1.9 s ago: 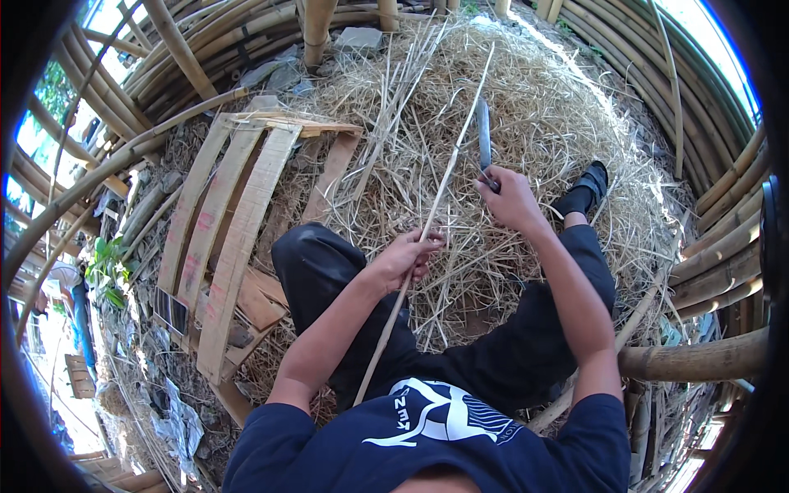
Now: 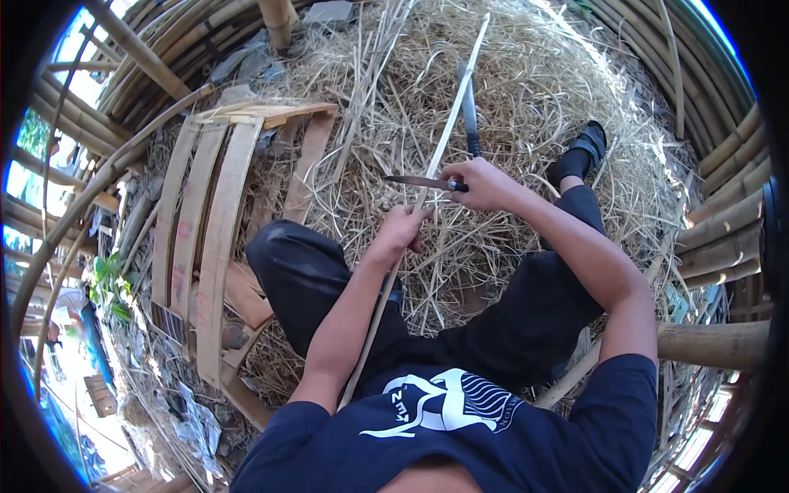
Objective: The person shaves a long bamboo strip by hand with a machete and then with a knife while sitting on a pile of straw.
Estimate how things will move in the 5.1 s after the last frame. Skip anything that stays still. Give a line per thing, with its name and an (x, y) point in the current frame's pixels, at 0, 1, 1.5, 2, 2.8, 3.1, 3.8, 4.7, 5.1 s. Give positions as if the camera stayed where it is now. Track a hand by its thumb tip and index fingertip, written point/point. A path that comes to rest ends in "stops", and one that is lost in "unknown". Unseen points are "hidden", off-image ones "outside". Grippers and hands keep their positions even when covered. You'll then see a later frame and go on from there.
long bamboo strip: (419, 203) (426, 203) (426, 204) (425, 203) (410, 239) (405, 207) (404, 177) (393, 220) (397, 187)
small knife with shiny blade: (434, 184) (444, 195) (440, 200) (446, 183) (482, 135) (434, 157) (421, 180) (472, 119) (417, 177)
left hand: (432, 207)/(426, 222) (434, 210)/(426, 228) (431, 212)/(425, 229) (425, 218)/(419, 229) (382, 321)/(372, 332) (392, 267)/(381, 280) (403, 203)/(392, 209) (370, 300)/(359, 314) (389, 233)/(386, 239)
right hand: (452, 197)/(450, 184) (455, 203)/(469, 203) (458, 206)/(466, 206) (464, 177)/(468, 179) (499, 143)/(501, 142) (455, 173)/(459, 170) (438, 186)/(442, 184) (484, 141)/(490, 138) (441, 195)/(446, 191)

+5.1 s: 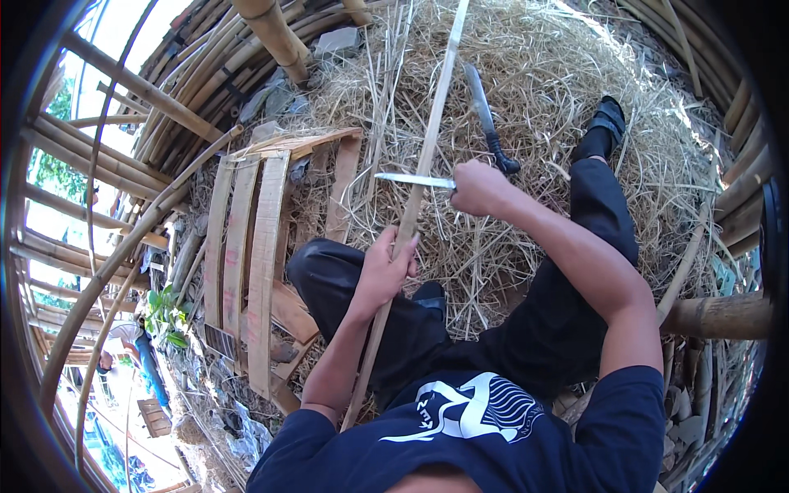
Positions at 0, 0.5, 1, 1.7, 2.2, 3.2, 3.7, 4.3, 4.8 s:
long bamboo strip: (417, 195) (422, 187) (417, 200) (409, 228) (407, 248) (414, 204) (425, 207) (426, 212) (421, 228)
small knife with shiny blade: (438, 182) (437, 187) (443, 173) (444, 162) (457, 142) (455, 107) (466, 104) (470, 110) (485, 103)
left hand: (415, 239)/(414, 245) (420, 215)/(413, 218) (417, 234)/(409, 240) (405, 277)/(398, 283) (393, 336)/(388, 340) (395, 297)/(392, 302) (407, 296)/(400, 303) (409, 298)/(403, 304) (398, 313)/(391, 323)
right hand: (462, 196)/(468, 192) (453, 184)/(459, 186) (456, 168)/(460, 169) (454, 154)/(458, 154) (474, 142)/(476, 140) (474, 122)/(480, 120) (479, 107)/(487, 106) (487, 108)/(490, 109) (500, 108)/(504, 103)

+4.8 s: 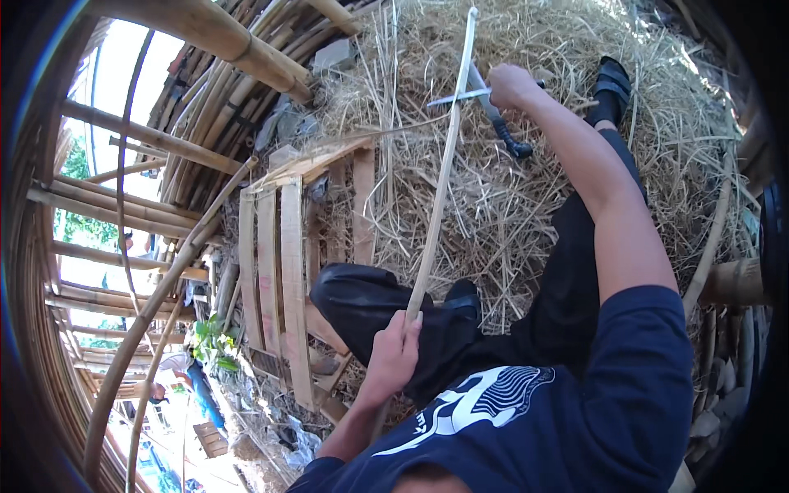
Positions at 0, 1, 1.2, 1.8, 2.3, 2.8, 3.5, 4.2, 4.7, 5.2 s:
long bamboo strip: (433, 234) (453, 220) (459, 237) (424, 203) (427, 196) (436, 201) (435, 212) (445, 241) (418, 208) (405, 189)
small knife with shiny blade: (481, 92) (481, 120) (506, 98) (455, 95) (440, 188) (455, 195) (460, 152) (494, 121) (440, 151) (427, 197)
left hand: (420, 321)/(415, 331) (440, 309)/(434, 318) (435, 334)/(430, 345) (420, 266)/(423, 281) (436, 210)/(436, 220) (439, 214)/(439, 214) (438, 250)/(437, 264) (431, 342)/(428, 354) (415, 271)/(421, 285) (407, 211)/(417, 224)
right hand: (497, 95)/(500, 89) (498, 118)/(502, 116) (518, 100)/(520, 95) (482, 111)/(491, 107) (465, 194)/(472, 188) (465, 195)/(475, 193) (474, 150)/(481, 147) (503, 129)/(510, 125) (465, 163)/(475, 161) (449, 202)/(457, 197)

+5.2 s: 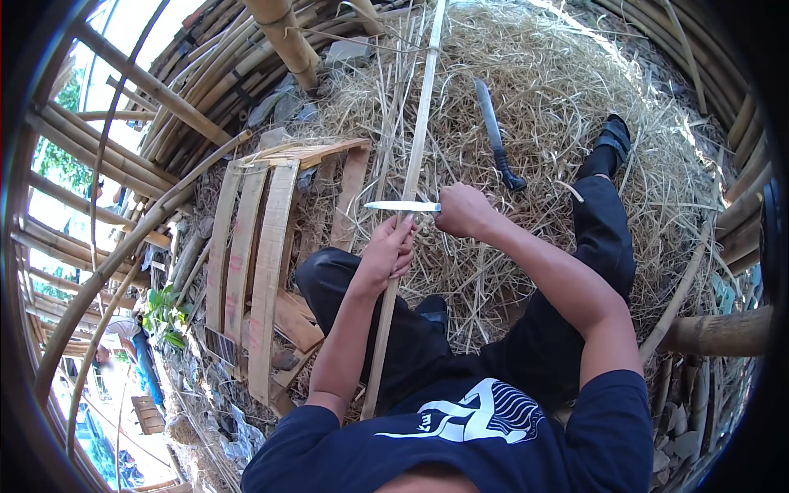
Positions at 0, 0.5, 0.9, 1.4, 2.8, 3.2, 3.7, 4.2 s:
long bamboo strip: (409, 195) (408, 206) (409, 206) (425, 247) (413, 218) (417, 194) (428, 213) (429, 213)
small knife with shiny blade: (424, 207) (427, 205) (430, 188) (481, 160) (463, 145) (445, 202) (455, 204) (452, 201)
left hand: (407, 216)/(414, 231) (407, 223)/(412, 238) (410, 232)/(414, 247) (402, 328)/(402, 346) (404, 251)/(417, 254) (424, 215)/(424, 220) (433, 228)/(433, 232) (432, 236)/(432, 237)
right hand: (445, 216)/(453, 214) (442, 214)/(450, 212) (453, 188)/(459, 187) (496, 166)/(500, 163) (471, 167)/(483, 172) (455, 211)/(468, 211) (464, 211)/(473, 207) (461, 204)/(467, 201)

